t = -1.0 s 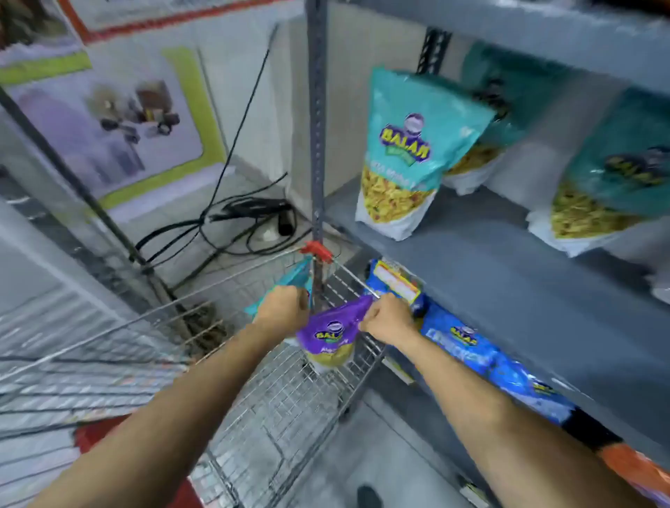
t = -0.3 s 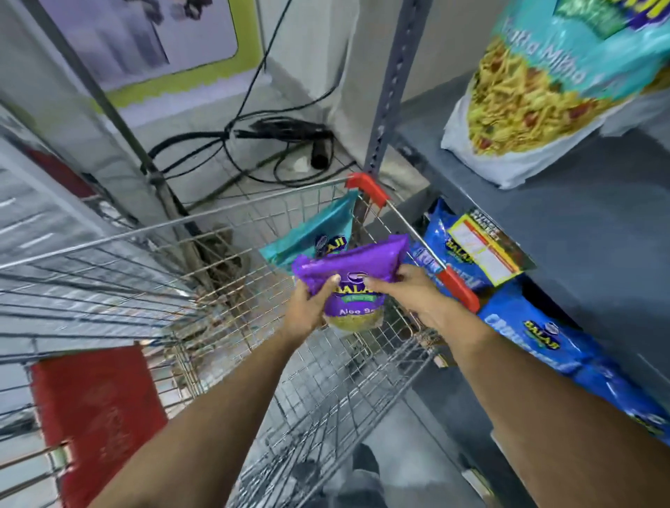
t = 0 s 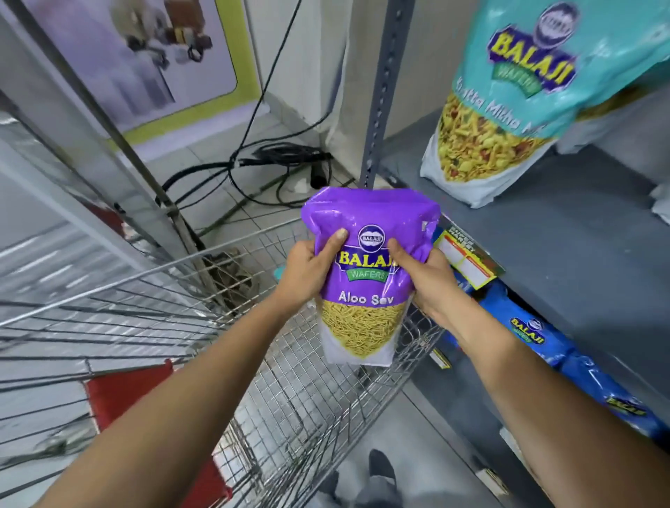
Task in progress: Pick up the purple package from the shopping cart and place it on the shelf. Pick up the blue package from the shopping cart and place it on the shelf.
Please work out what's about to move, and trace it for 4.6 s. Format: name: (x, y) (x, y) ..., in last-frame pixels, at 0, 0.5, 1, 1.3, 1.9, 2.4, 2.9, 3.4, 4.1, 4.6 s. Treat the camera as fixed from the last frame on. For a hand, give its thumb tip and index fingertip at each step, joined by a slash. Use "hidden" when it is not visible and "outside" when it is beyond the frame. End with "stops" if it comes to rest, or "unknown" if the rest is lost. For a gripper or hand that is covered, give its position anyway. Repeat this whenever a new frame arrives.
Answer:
purple Balaji Aloo Sev pouch: (365, 274) (588, 269) outside outside outside stops
teal Balaji Khatta Mitha pouch: (280, 273) (280, 273) (280, 273) (280, 273) (280, 273) (320, 267) (317, 266) (578, 234) outside outside
left hand: (343, 232)/(346, 259) (600, 191)/(578, 238) outside outside (488, 261)/(489, 261) (313, 305)/(295, 286) (292, 233)/(304, 238) (515, 135)/(539, 138) outside (525, 201)/(447, 140)
right hand: (385, 246)/(382, 245) outside/(663, 233) outside outside (640, 292)/outside (339, 291)/(346, 266) (327, 249)/(337, 233) (563, 220)/(569, 204) outside (605, 305)/outside

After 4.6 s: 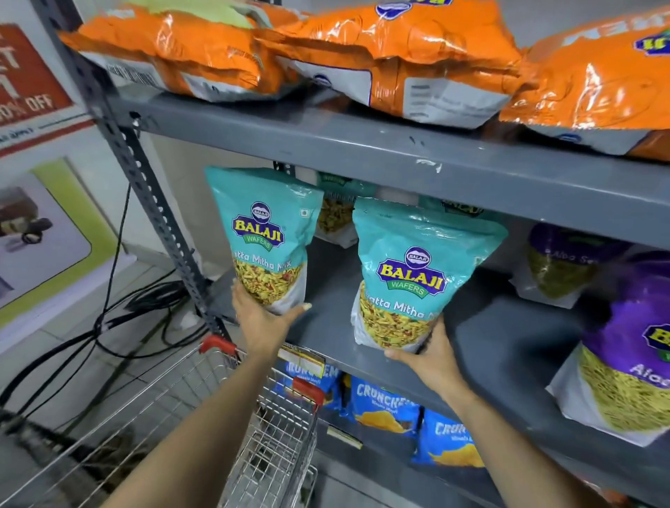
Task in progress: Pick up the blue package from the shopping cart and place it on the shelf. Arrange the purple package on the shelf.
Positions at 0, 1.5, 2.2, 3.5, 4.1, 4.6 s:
purple Balaji Aloo Sev pouch: (628, 356) (628, 356) (628, 356) (624, 347) (618, 346) (620, 344)
teal Balaji Khatta Mitha pouch: (264, 239) (258, 247) (370, 302) stops
left hand: (309, 306)/(244, 281) (293, 320)/(228, 285) (294, 331)/(272, 320) (602, 426)/(568, 369) (587, 424)/(552, 361) (586, 430)/(545, 362)
right hand: (383, 359)/(415, 310) (386, 355)/(420, 312) (411, 368)/(448, 326) outside outside outside

